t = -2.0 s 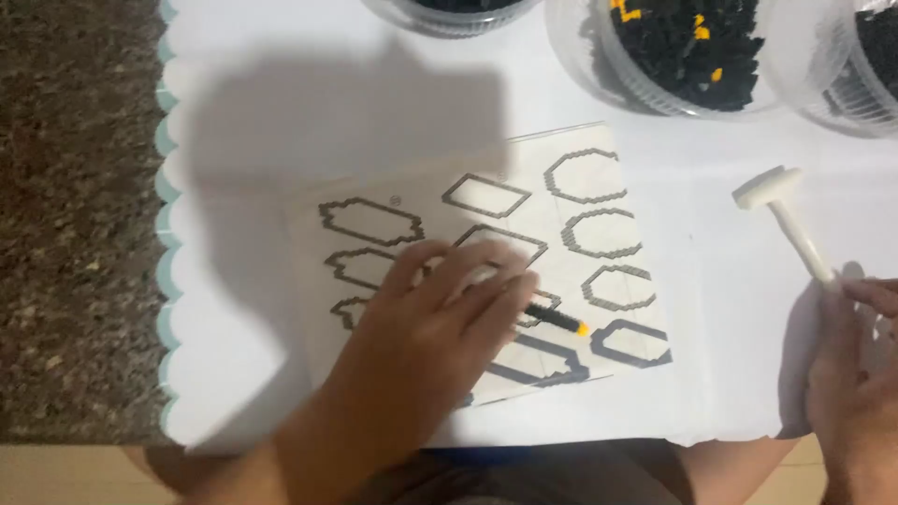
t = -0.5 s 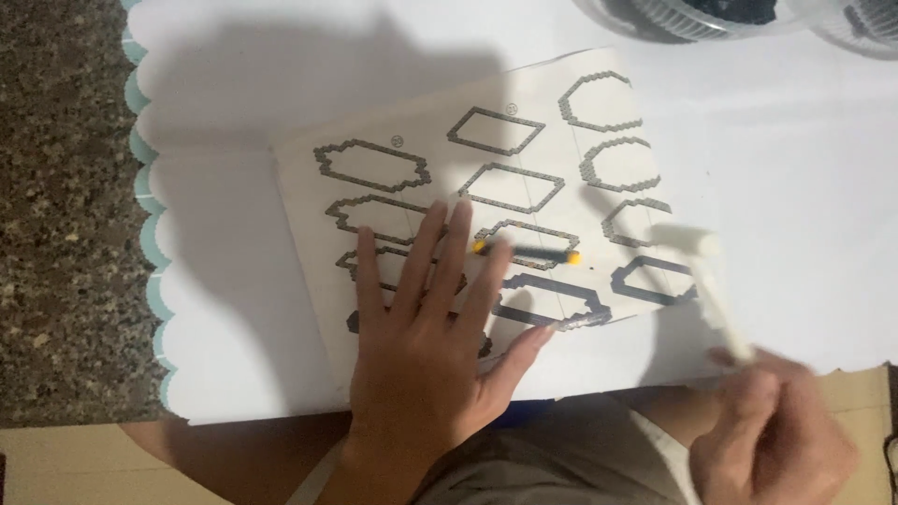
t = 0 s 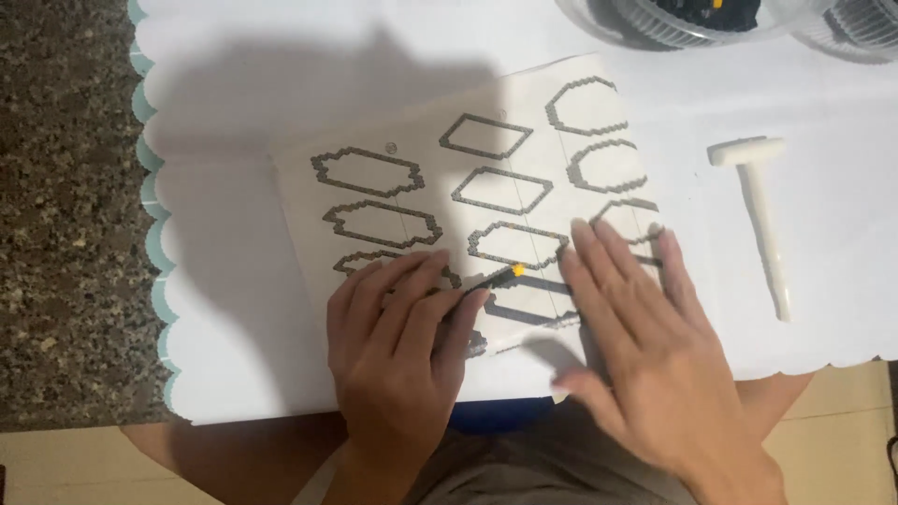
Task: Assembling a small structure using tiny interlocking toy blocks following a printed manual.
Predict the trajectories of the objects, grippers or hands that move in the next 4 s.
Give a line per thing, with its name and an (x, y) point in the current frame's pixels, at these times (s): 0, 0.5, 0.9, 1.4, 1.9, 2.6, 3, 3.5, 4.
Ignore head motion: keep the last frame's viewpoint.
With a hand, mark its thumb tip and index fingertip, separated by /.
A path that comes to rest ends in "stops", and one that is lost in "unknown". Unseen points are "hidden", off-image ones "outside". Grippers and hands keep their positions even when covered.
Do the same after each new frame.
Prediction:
small white plastic hammer: (761, 217) (761, 217) (742, 257) (726, 262) (762, 149) stops
black block strip with yellow ends: (484, 283) (492, 282) (496, 277) (504, 292) (555, 141) (523, 98) (525, 93) (552, 163) (528, 134)
left hand: (485, 290)/(460, 293) (490, 296)/(476, 273) (484, 296)/(471, 280) (491, 311)/(476, 295) (513, 144)/(515, 99) (493, 79)/(494, 72) (519, 105)/(537, 85) (553, 157)/(575, 172) (533, 124)/(552, 149)
right hand: (558, 389)/(561, 264) (751, 272)/(790, 256) (799, 321)/(792, 317) (787, 332)/(768, 321) (705, 83)/(702, 63) (548, 92)/(573, 124) (530, 97)/(552, 91) outside outside

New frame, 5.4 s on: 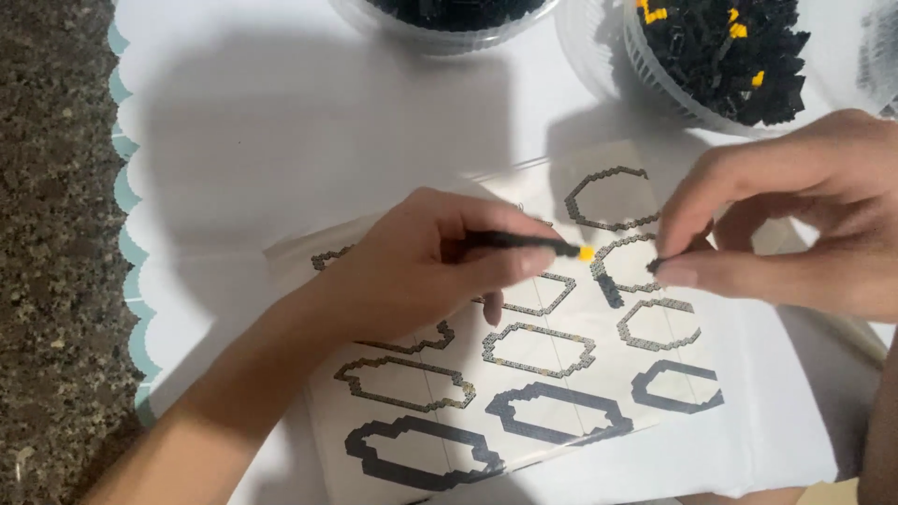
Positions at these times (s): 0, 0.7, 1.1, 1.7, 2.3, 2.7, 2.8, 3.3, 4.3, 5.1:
black block strip with yellow ends: (516, 243) (481, 207) (474, 206) (480, 204) (477, 205) (477, 213) (478, 212) (479, 218) (471, 206) (476, 213)
small black block: (657, 265) (575, 222) (581, 221) (573, 226) (569, 230) (568, 229) (569, 229) (568, 230) (563, 226) (563, 225)
left hand: (542, 261)/(566, 255) (543, 224)/(541, 252) (531, 218)/(541, 231) (531, 218)/(550, 226) (534, 220)/(544, 232) (538, 226)/(552, 220) (540, 227)/(554, 223) (539, 232)/(547, 226) (529, 211)/(550, 264) (534, 220)/(559, 230)
right hand: (660, 286)/(660, 264) (574, 244)/(576, 220) (587, 250)/(581, 223) (580, 249)/(572, 227) (578, 251)/(570, 227) (570, 254)/(568, 229) (570, 253)/(568, 230) (561, 252)/(564, 232) (582, 236)/(565, 219) (579, 230)/(569, 234)

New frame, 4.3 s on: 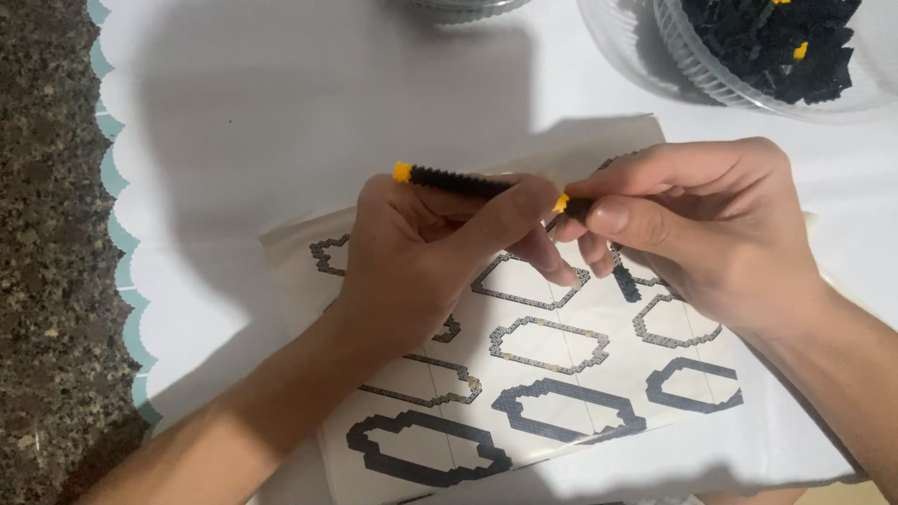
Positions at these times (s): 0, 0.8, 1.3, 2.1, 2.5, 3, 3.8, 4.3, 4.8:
black block strip with yellow ends: (480, 188) (486, 196) (482, 192) (485, 195) (478, 186) (476, 188) (490, 206) stops
left hand: (546, 195)/(567, 253) (551, 204)/(577, 215) (548, 202)/(575, 208) (552, 205)/(576, 207) (541, 189)/(560, 219) (538, 200)/(556, 207) (551, 216)/(587, 200) (546, 211)/(589, 202) (551, 213)/(594, 203)
right hand: (601, 220)/(582, 201) (598, 214)/(586, 218) (601, 213)/(584, 204) (598, 217)/(584, 211) (602, 214)/(591, 193) (603, 214)/(616, 216) (613, 224)/(640, 236) (615, 229)/(626, 229) (612, 236)/(612, 226)

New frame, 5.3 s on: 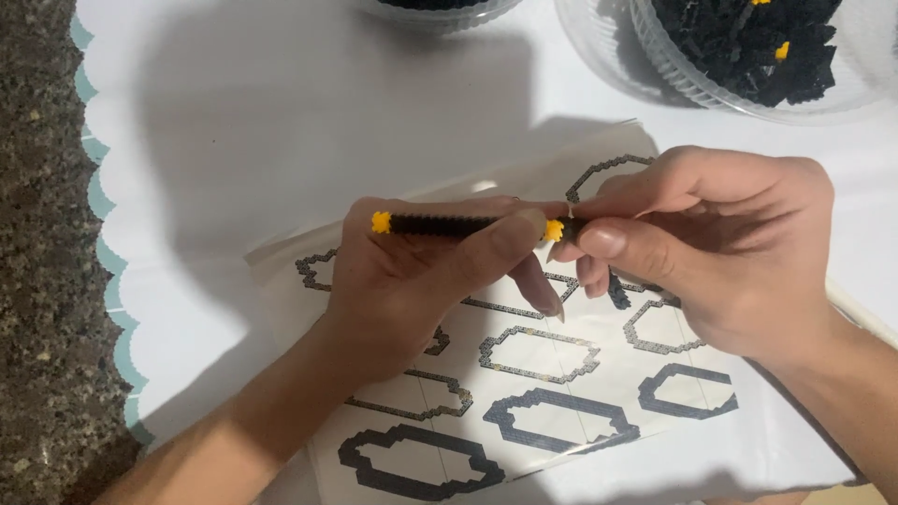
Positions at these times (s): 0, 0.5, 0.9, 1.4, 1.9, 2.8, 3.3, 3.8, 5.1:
black block strip with yellow ends: (466, 226) (467, 224) (461, 203) (516, 240) (533, 294) (495, 226) (495, 242) (490, 240) (486, 248)
small black block: (574, 229) (573, 230) (581, 233) (620, 191) (627, 191) (616, 204) (613, 206) (610, 214) (591, 222)
left hand: (525, 235)/(570, 212) (524, 236)/(560, 220) (541, 240)/(553, 227) (525, 285)/(498, 326) (584, 297)/(501, 314) (528, 220)/(576, 200) (526, 229)/(576, 214) (540, 222)/(581, 213) (549, 234)/(567, 234)
right hand: (593, 242)/(617, 250) (593, 244)/(613, 247) (566, 261)/(573, 228) (617, 220)/(602, 152) (619, 207)/(609, 186) (624, 223)/(627, 218) (625, 222)/(635, 237) (630, 225)/(634, 245) (613, 226)/(604, 244)

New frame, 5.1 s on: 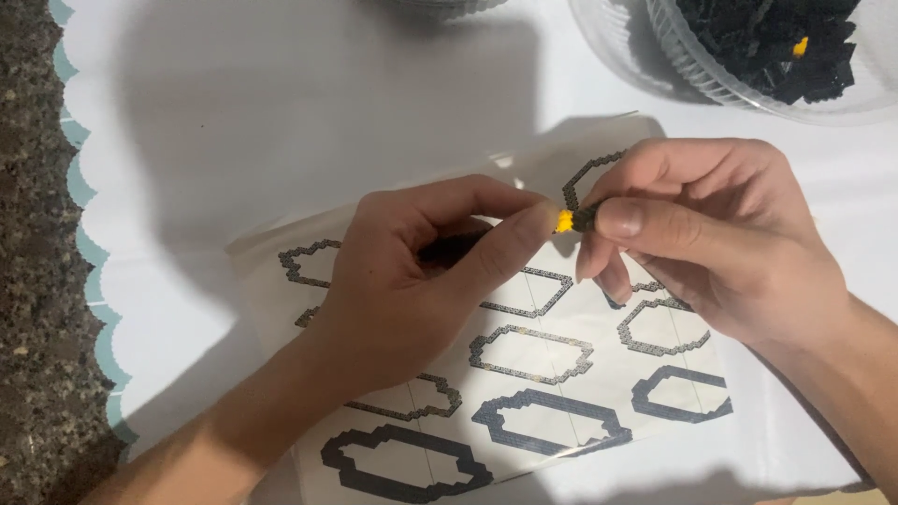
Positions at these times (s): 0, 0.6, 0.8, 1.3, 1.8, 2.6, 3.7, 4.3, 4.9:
black block strip with yellow ends: (474, 243) (470, 238) (470, 241) (468, 245) (469, 245) (525, 282) (497, 185) (503, 200) (492, 206)
small black block: (586, 217) (579, 214) (575, 215) (570, 215) (572, 214) (540, 172) (390, 129) (406, 136) (376, 199)
small black block: (615, 300) (615, 300) (615, 300) (615, 300) (615, 300) (615, 300) (635, 265) (622, 248) (597, 248)
left hand: (541, 229)/(560, 229) (536, 224)/(564, 208) (535, 222)/(568, 208) (538, 225)/(569, 214) (542, 225)/(574, 230) (535, 218)/(557, 201) (523, 198)/(514, 192) (549, 231)/(527, 204) (555, 228)/(568, 190)
right hand: (609, 222)/(600, 241) (599, 215)/(596, 233) (592, 217)/(593, 233) (584, 217)/(595, 237) (584, 219)/(610, 243) (602, 317)/(663, 283) (641, 302)/(657, 245) (623, 271)/(639, 231) (609, 272)/(622, 235)

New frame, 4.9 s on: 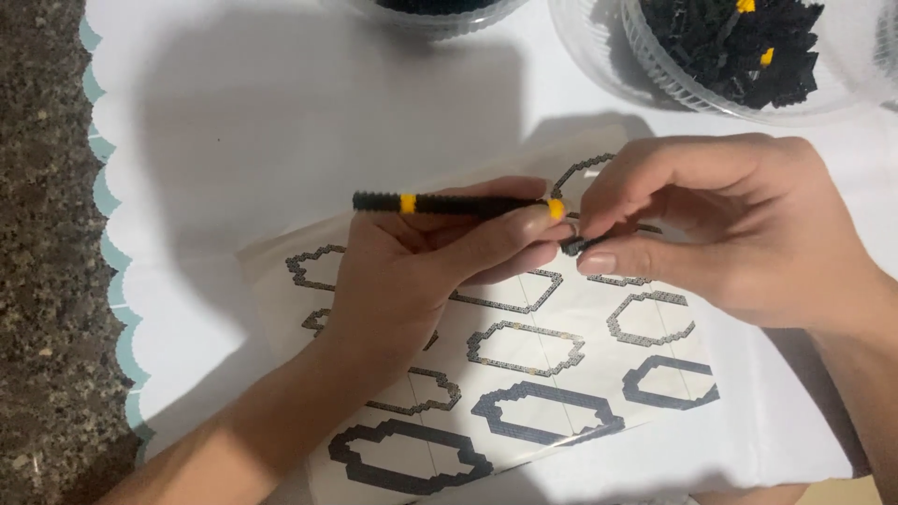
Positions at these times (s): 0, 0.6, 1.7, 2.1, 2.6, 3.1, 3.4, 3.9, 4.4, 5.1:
black block strip with yellow ends: (480, 206) (489, 216) (474, 206) (468, 211) (471, 210) (471, 212) (474, 212) (471, 217) (471, 214) (495, 232)
small black block: (376, 202) (390, 216) (375, 192) (368, 211) (373, 204) (372, 201) (375, 202) (370, 215) (369, 200) (395, 221)
small black block: (579, 244) (592, 207) (579, 214) (583, 203) (566, 221) (564, 223) (566, 225) (559, 220) (562, 223) (597, 245)
left hand: (536, 223)/(548, 191) (531, 222)/(566, 198) (528, 218)/(533, 193) (524, 211)/(527, 202) (525, 209)/(533, 205) (526, 212)/(535, 207) (523, 213)/(538, 207) (526, 215)/(529, 208) (525, 218)/(532, 206) (555, 244)/(562, 229)
right hand: (591, 265)/(601, 231) (609, 222)/(601, 189) (604, 224)/(572, 203) (605, 213)/(609, 221) (584, 228)/(601, 238) (580, 228)/(600, 244) (580, 229)/(598, 246) (573, 223)/(599, 245) (571, 232)/(601, 244) (567, 251)/(583, 220)

